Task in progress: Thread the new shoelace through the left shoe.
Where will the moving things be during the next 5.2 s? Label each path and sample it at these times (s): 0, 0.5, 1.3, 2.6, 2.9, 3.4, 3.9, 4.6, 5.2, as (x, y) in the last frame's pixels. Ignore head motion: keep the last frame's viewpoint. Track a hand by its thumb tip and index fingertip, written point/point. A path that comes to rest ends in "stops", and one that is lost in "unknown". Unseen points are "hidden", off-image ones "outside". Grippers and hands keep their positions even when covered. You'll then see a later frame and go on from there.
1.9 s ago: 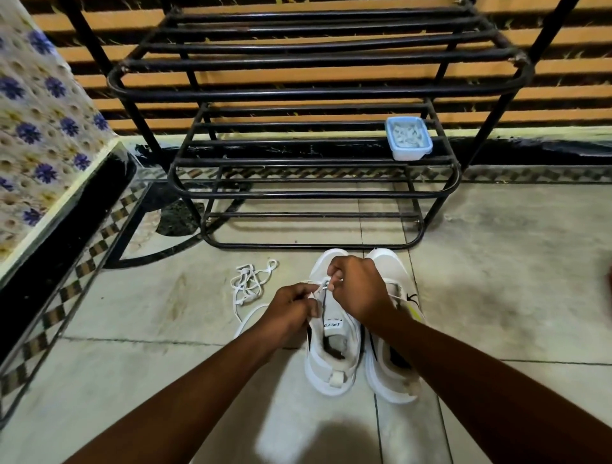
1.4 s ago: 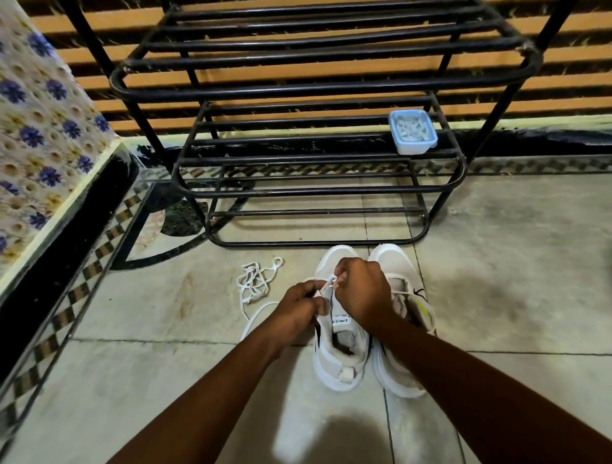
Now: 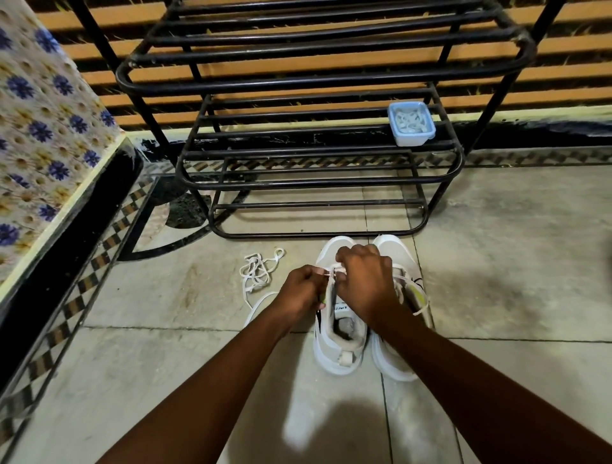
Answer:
flat white shoelace: (331, 273) (335, 270) (323, 257) (316, 271) (320, 265) (333, 219) (323, 250) (328, 258) (340, 262)
left hand: (320, 274)/(328, 278) (315, 259)/(318, 261) (300, 218)/(307, 231) (304, 287)/(307, 280) (304, 258)/(310, 260) (315, 220)/(319, 224) (237, 297)/(244, 303) (329, 267)/(326, 266) (349, 275)/(346, 275)
right hand: (343, 275)/(340, 261) (351, 334)/(347, 327) (352, 333)/(345, 327) (353, 323)/(348, 320) (346, 297)/(347, 297) (346, 213)/(337, 220) (385, 219)/(375, 226) (345, 291)/(352, 284) (365, 282)/(364, 275)

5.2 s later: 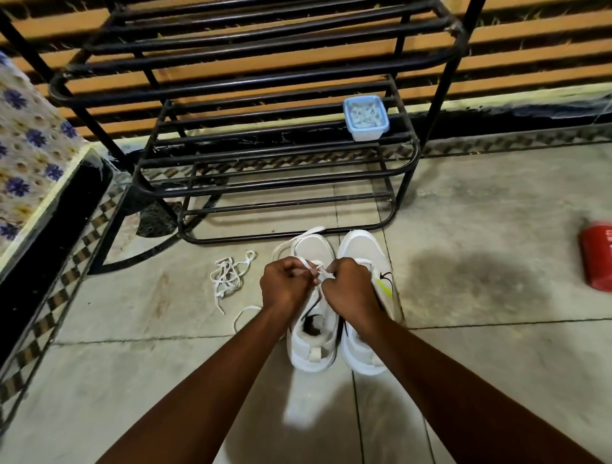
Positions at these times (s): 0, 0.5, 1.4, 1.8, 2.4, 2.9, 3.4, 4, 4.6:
left hand: (316, 274)/(313, 274) (317, 275)/(311, 277) (306, 275)/(316, 278) (308, 277)/(314, 278) (305, 277)/(318, 277) (312, 284)/(319, 277) (313, 281)/(317, 277) (314, 278)/(316, 277) (307, 285)/(317, 278)
right hand: (330, 279)/(330, 272) (337, 285)/(333, 271) (328, 290)/(325, 275) (334, 294)/(337, 294) (324, 290)/(326, 290) (327, 293)/(323, 297) (321, 290)/(320, 291) (315, 290)/(314, 287) (323, 291)/(326, 295)

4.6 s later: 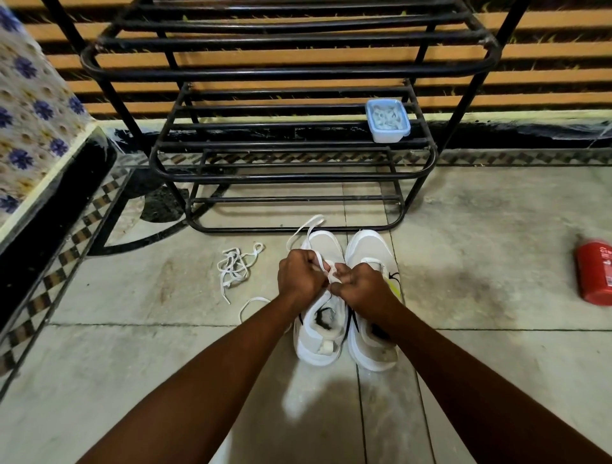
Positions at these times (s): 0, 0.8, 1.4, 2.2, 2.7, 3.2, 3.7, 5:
flat white shoelace: (318, 255) (320, 257) (321, 264) (341, 257) (339, 261) (340, 264) (363, 245) (374, 213)
left hand: (317, 280)/(327, 274) (317, 278)/(321, 268) (317, 280)/(325, 267) (318, 289)/(308, 246) (319, 283)/(291, 244) (320, 283)/(293, 244) (316, 287)/(313, 260) (354, 214)/(359, 221)
right hand: (332, 287)/(335, 291) (327, 268)/(350, 284) (342, 265)/(337, 261) (370, 228)/(367, 221) (365, 233)/(362, 234) (370, 254)/(351, 237) (382, 198)/(375, 215) (398, 214)/(392, 218)

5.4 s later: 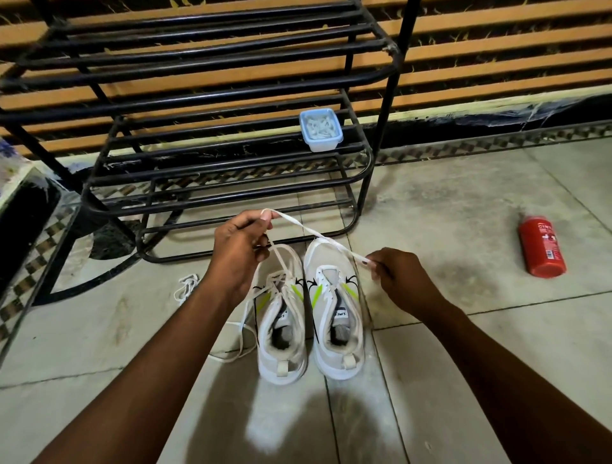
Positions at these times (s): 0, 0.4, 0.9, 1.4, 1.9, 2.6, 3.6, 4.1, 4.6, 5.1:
flat white shoelace: (301, 227) (307, 213) (295, 269) (271, 271) (266, 279) (267, 280) (271, 281) (268, 285) (268, 289) (292, 241)
left hand: (269, 219)/(277, 217) (286, 222)/(290, 220) (287, 317)/(274, 284) (255, 307)/(263, 302) (256, 311)/(263, 302) (259, 310)/(266, 300) (259, 309)/(265, 299) (259, 309)/(265, 299) (258, 311)/(265, 301) (262, 308)/(266, 296)
right hand: (375, 265)/(369, 274) (371, 271)/(369, 273) (305, 277)/(311, 272) (275, 280)/(275, 278) (269, 288)/(273, 286) (276, 277)/(257, 258) (284, 281)/(277, 285) (278, 286)/(275, 287) (278, 289)/(277, 288) (267, 292)/(265, 285)

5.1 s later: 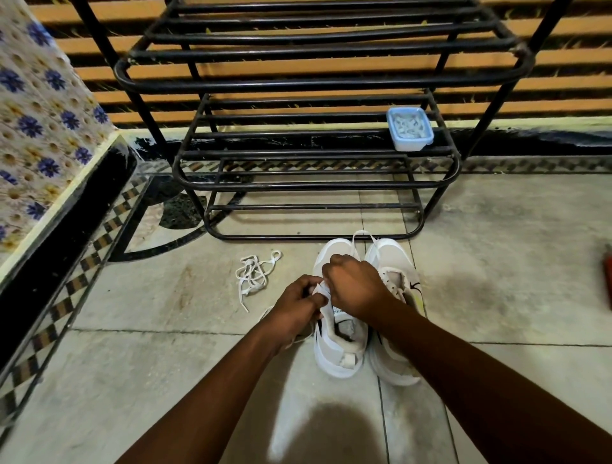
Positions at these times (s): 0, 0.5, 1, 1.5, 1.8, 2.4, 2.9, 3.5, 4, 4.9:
flat white shoelace: (361, 237) (331, 277) (338, 272) (328, 278) (315, 266) (315, 278) (332, 277) (325, 263) (316, 243) (336, 260)
left hand: (322, 300)/(327, 288) (321, 278)/(331, 286) (319, 270)/(322, 277) (311, 282)/(313, 281) (294, 223)/(301, 237) (303, 230)/(305, 256) (317, 277)/(323, 273) (330, 235)/(332, 236) (254, 277)/(261, 281) (331, 278)/(328, 277)
right hand: (330, 285)/(327, 277) (336, 282)/(334, 269) (353, 317)/(356, 318) (349, 336)/(349, 325) (349, 342)/(351, 327) (349, 349)/(350, 332) (351, 305)/(347, 310) (330, 266)/(334, 222) (357, 218)/(356, 222) (345, 295)/(349, 277)

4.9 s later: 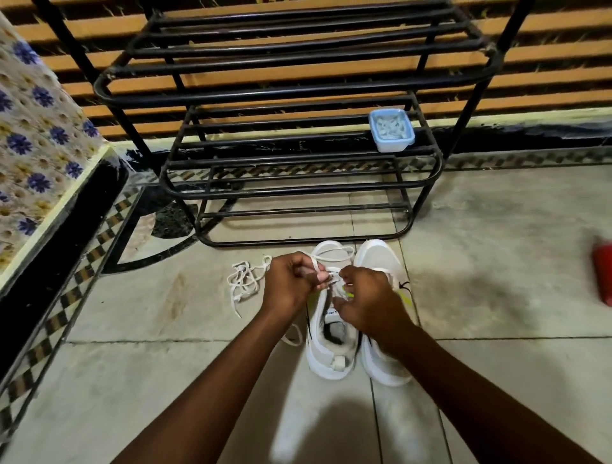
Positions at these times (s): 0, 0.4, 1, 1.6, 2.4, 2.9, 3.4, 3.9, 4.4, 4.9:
flat white shoelace: (325, 263) (332, 263) (334, 265) (334, 266) (335, 259) (336, 271) (357, 272) (361, 256) (351, 283) (375, 247)
left hand: (321, 281)/(317, 280) (336, 282)/(331, 283) (327, 287)/(324, 292) (328, 291)/(329, 292) (334, 298)/(327, 292) (342, 294)/(325, 285) (338, 295)/(317, 278) (336, 297)/(320, 276) (339, 296)/(320, 276) (363, 266)/(363, 243)
right hand: (334, 297)/(339, 279) (360, 293)/(356, 263) (365, 296)/(357, 274) (354, 294)/(352, 276) (358, 279)/(354, 263) (360, 285)/(351, 277) (376, 229)/(372, 231) (367, 223)/(366, 237) (377, 282)/(372, 282) (382, 238)/(378, 237)

